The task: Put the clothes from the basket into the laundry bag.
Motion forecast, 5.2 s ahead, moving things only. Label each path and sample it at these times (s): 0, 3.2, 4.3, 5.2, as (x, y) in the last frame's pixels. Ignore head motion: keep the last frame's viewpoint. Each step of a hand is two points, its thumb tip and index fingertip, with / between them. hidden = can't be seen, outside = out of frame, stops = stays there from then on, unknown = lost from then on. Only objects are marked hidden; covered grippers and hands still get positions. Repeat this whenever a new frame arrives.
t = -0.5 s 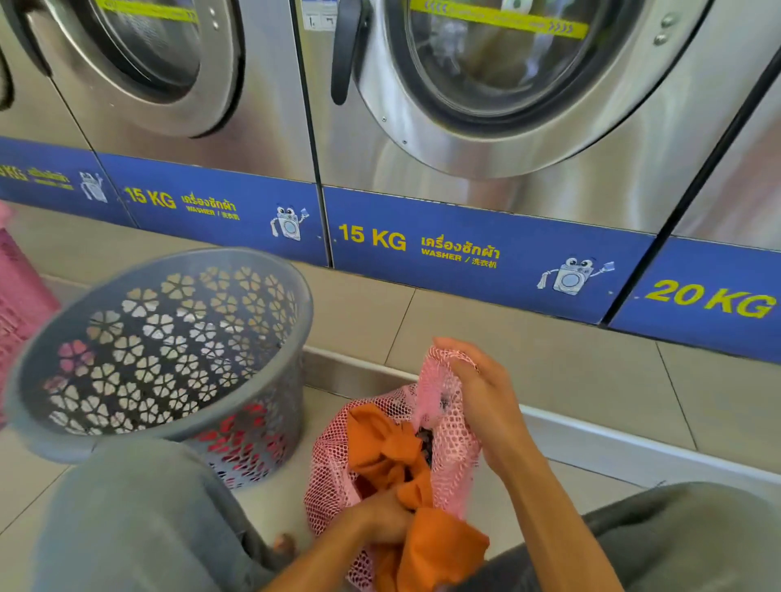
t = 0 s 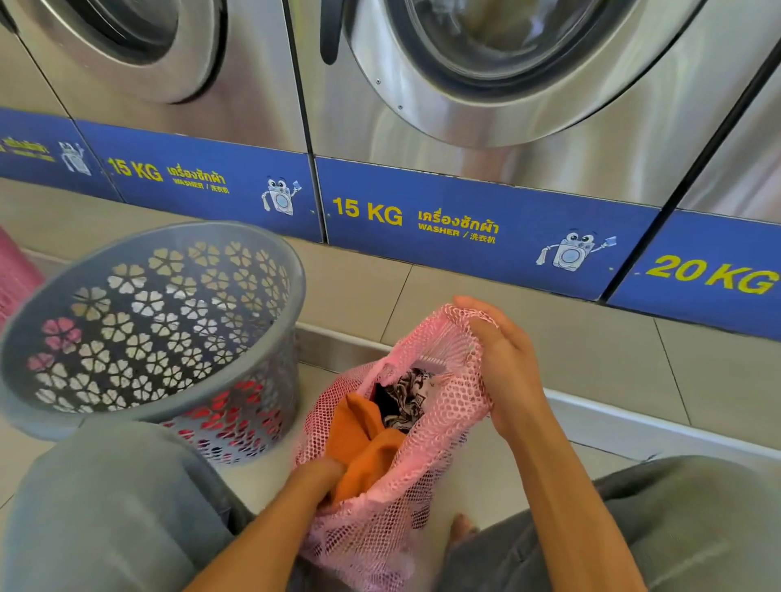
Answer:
pink mesh laundry bag: (397, 458) (386, 494) (409, 461) (399, 476)
red garment: (228, 421) (390, 358) (395, 421) (380, 431)
left hand: (374, 480)/(344, 476) (412, 386)/(451, 381) (377, 443)/(360, 387) (425, 491)/(418, 488)
right hand: (474, 321)/(455, 301) (454, 324)/(432, 311) (484, 323)/(461, 307) (472, 342)/(465, 329)

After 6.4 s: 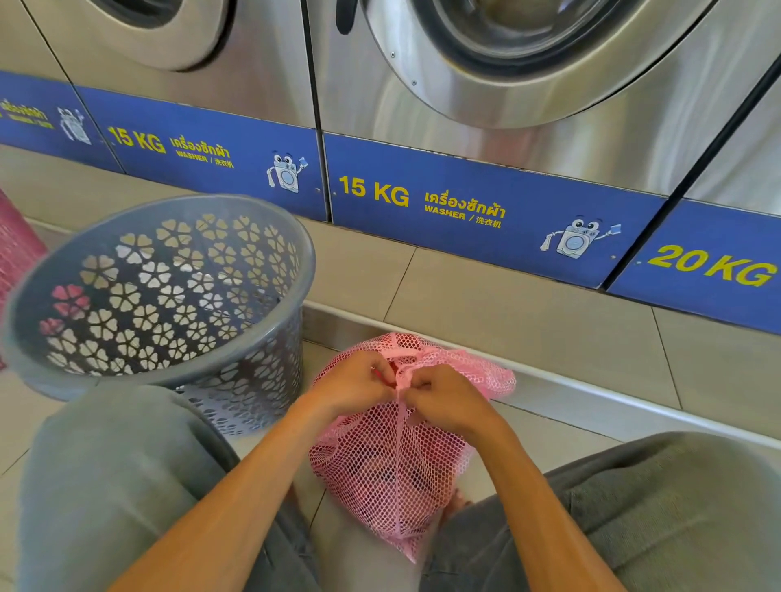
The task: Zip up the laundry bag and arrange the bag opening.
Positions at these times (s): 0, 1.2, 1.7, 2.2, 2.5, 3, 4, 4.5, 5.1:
pink mesh laundry bag: (397, 446) (395, 448) (391, 448) (389, 448) (394, 446) (394, 451) (395, 465) (397, 452) (405, 445)
left hand: (398, 399)/(399, 389) (385, 377)/(390, 389) (375, 364)/(382, 375) (358, 356)/(360, 365) (368, 347)/(369, 357) (358, 346)/(364, 355) (374, 346)/(377, 353) (362, 328)/(366, 332) (390, 415)/(335, 383)
right hand: (406, 393)/(405, 407) (410, 394)/(405, 405) (411, 421)/(425, 416) (386, 448)/(399, 452) (374, 402)/(403, 422) (364, 439)/(377, 447) (361, 430)/(382, 436) (390, 391)/(401, 409) (432, 384)/(450, 395)

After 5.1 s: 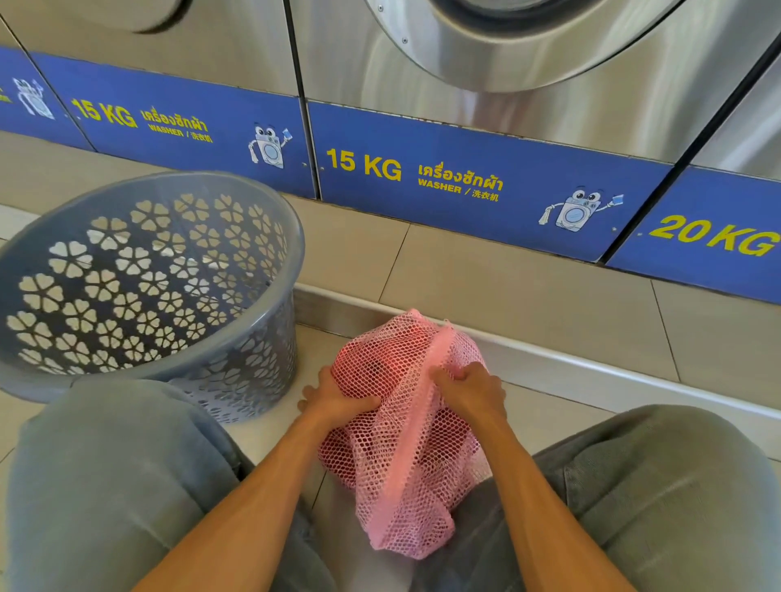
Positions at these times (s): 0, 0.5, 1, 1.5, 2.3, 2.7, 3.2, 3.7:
pink mesh laundry bag: (405, 430) (393, 422) (383, 405) (423, 332) (472, 243) (474, 246) (474, 239) (479, 238)
left hand: (389, 400)/(330, 367) (376, 396)/(335, 418) (365, 392)/(314, 404) (402, 283)/(371, 256) (417, 239)/(392, 253) (442, 210)/(419, 242) (463, 208)/(453, 228) (443, 236)/(424, 248)
right hand: (431, 366)/(450, 377) (401, 370)/(447, 373) (410, 365)/(417, 376) (471, 319)/(455, 317) (478, 271)/(479, 305) (528, 263)/(543, 305) (522, 278)/(521, 268) (510, 277)/(529, 296)

